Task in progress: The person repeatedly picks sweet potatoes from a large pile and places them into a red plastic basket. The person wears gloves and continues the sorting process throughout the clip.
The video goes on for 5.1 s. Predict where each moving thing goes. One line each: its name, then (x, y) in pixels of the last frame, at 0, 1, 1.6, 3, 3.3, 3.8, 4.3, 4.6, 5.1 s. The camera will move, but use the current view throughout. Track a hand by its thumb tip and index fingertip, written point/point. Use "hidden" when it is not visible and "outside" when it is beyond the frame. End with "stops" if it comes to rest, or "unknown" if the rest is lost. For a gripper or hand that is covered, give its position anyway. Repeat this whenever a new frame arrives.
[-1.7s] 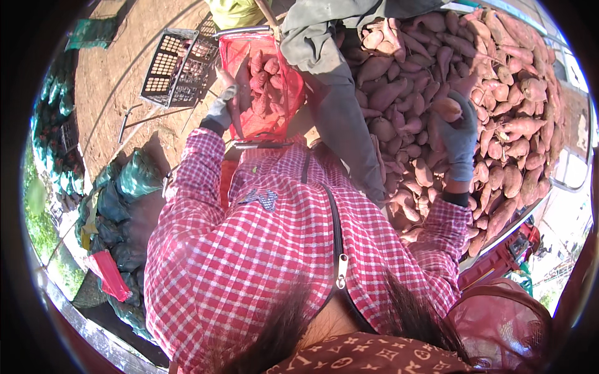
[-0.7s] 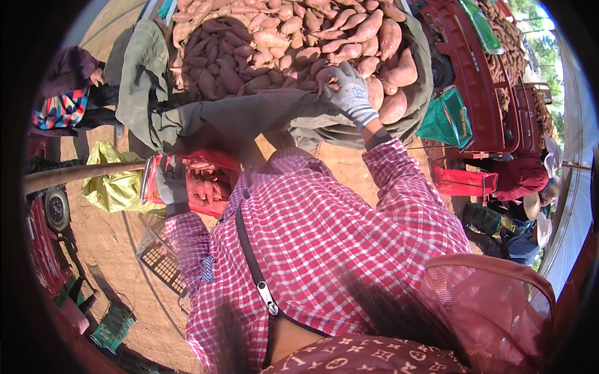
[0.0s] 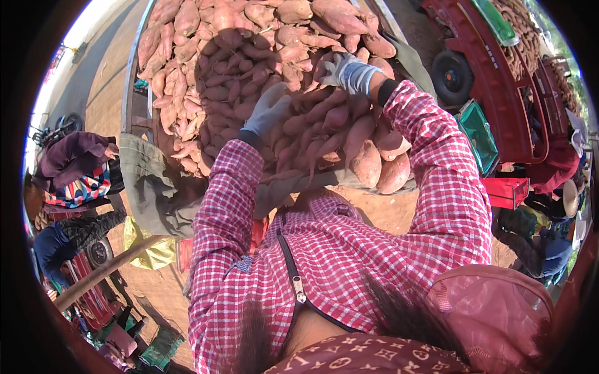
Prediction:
handful of sweet potatoes: (324, 69) (202, 174) hidden hidden hidden hidden hidden hidden hidden
bunch of pink sweet potatoes: hidden hidden hidden (300, 106) (309, 110) (292, 105) (284, 112) (224, 128) (174, 249)
small stubby sweet potato: hidden hidden hidden hidden hidden hidden (287, 140) (239, 156) (184, 253)
left hand: (284, 95)/(282, 84) (194, 215)/(193, 196) (222, 246)/(220, 241) (292, 108)/(297, 96) (304, 107)/(304, 93) (292, 103)/(300, 98) (270, 116)/(279, 103) (200, 131)/(223, 113) (164, 260)/(165, 242)
right hand: (339, 82)/(320, 81) (213, 192)/(191, 168) (225, 236)/(216, 222) (317, 151)/(311, 125) (313, 152)/(309, 135) (302, 146)/(301, 134) (291, 149)/(282, 131) (241, 161)/(230, 146) (188, 257)/(179, 251)

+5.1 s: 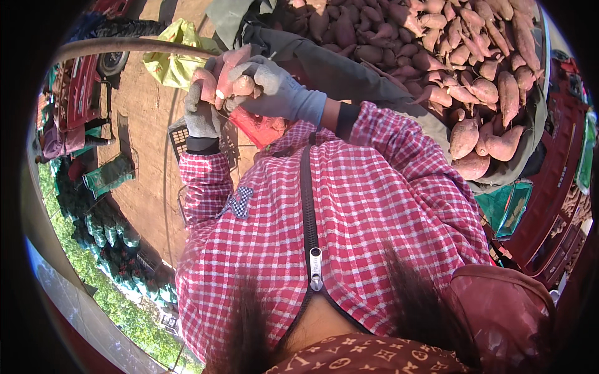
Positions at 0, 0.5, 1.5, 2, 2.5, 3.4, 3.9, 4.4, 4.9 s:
plump oval sweet potato: hidden hidden (397, 47) (307, 34) (232, 86) hidden hidden hidden hidden
left hand: (196, 81)/(213, 61) (252, 60)/(256, 53) (410, 39)/(413, 44) (281, 14)/(301, 16) (212, 85)/(224, 82) (337, 13)/(352, 9) (244, 97)/(240, 94) (328, 26)/(331, 20) (363, 36)/(361, 34)
right hand: (244, 95)/(240, 80) (412, 68)/(420, 53) (426, 76)/(424, 64) (442, 36)/(447, 18) (242, 82)/(244, 61) (351, 34)/(351, 9) (360, 31)/(371, 23) (368, 46)/(369, 34) (394, 33)/(389, 18)

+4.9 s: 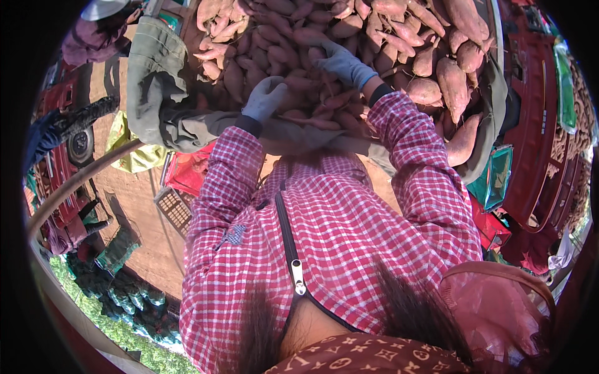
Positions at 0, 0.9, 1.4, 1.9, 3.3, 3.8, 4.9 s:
round sweet potato: hidden (300, 39) (307, 63) hidden hidden hidden hidden
pointed pink sweet potato: hidden hidden hidden hidden hidden (324, 62) (246, 104)
short reddish sweet potato: hidden hidden hidden hidden (339, 62) (338, 77) (334, 46)
left hand: (284, 84)/(283, 79) (280, 97)/(280, 86) (294, 132)/(297, 118) (191, 174)/(203, 173) (308, 62)/(320, 57) (321, 74)/(321, 57) (256, 111)/(243, 98)
right hand: (315, 66)/(306, 49) (308, 47)/(308, 29) (308, 77)/(307, 48) (347, 89)/(349, 77) (339, 45)/(343, 39) (351, 58)/(336, 54) (340, 36)/(333, 33)

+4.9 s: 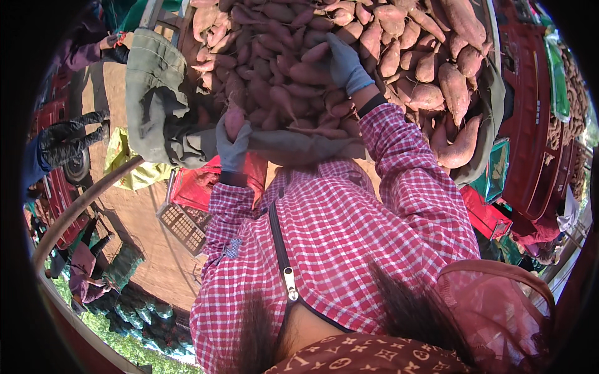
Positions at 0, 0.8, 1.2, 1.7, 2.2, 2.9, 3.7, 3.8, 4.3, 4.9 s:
pointed pink sweet potato: (234, 120) (223, 123) (226, 120) (228, 117) (224, 117) (226, 118) (225, 113) (227, 108) (221, 100) (174, 192)
long and round sweet potato pair: hidden hidden hidden hidden hidden hidden hidden hidden (291, 29) (185, 177)
left hand: (245, 126)/(231, 114) (230, 129)/(225, 116) (233, 127)/(229, 115) (235, 124)/(231, 114) (231, 123)/(229, 113) (232, 124)/(229, 113) (231, 117)/(229, 110) (232, 114)/(230, 107) (218, 101)/(230, 91) (175, 197)/(174, 178)
right hand: (321, 42)/(315, 40) (274, 7)/outside (269, 9)/outside (279, 37)/(279, 28) outside (327, 26)/(335, 22) (370, 4)/(374, 4) (367, 9)/(367, 8) (283, 52)/(281, 39) (203, 192)/(193, 169)

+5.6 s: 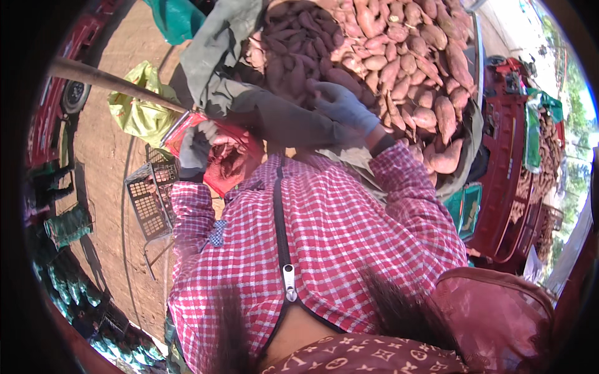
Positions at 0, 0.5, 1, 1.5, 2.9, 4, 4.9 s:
pair of oval sweet potatoes: hidden hidden hidden hidden hidden (310, 69) (270, 105)
left hand: (193, 127)/(210, 121) (298, 102)/(292, 96) (300, 104)/(290, 101) (293, 105)/(288, 93) (290, 107)/(287, 101) (295, 56)/(312, 54) (252, 97)/(268, 90)
right hand: (317, 101)/(313, 89) (394, 85)/(405, 77) (379, 70)/(397, 75) (341, 80)/(348, 69) (363, 82)/(363, 72) (374, 52)/(378, 38) (339, 34)/(337, 31)

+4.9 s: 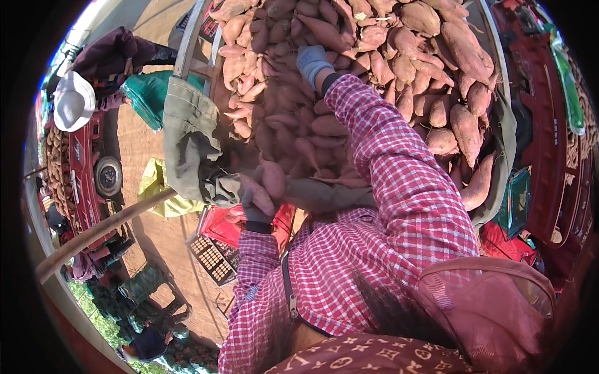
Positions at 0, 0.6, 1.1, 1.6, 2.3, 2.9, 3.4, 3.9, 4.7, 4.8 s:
pair of oval sweet potatoes: (265, 186) (269, 183) (235, 234) hidden hidden hidden hidden hidden hidden hidden
smooth oblong sweet potato: hidden (341, 94) (265, 194) hidden hidden hidden hidden hidden hidden hidden
left hand: (243, 192)/(259, 167) (253, 189)/(270, 165) (217, 238)/(233, 215) (233, 229)/(237, 221) (277, 159)/(264, 151) (279, 161)/(271, 162) (280, 164)/(272, 165) stops
right hand: (304, 63)/(303, 59) (361, 79)/(345, 76) (263, 171)/(251, 168) (258, 210)/(255, 200) (324, 25)/(334, 12) (309, 76)/(308, 65) (322, 52)/(336, 38) (322, 53)/(336, 42) (366, 37)/(367, 26) (367, 36)/(368, 27)

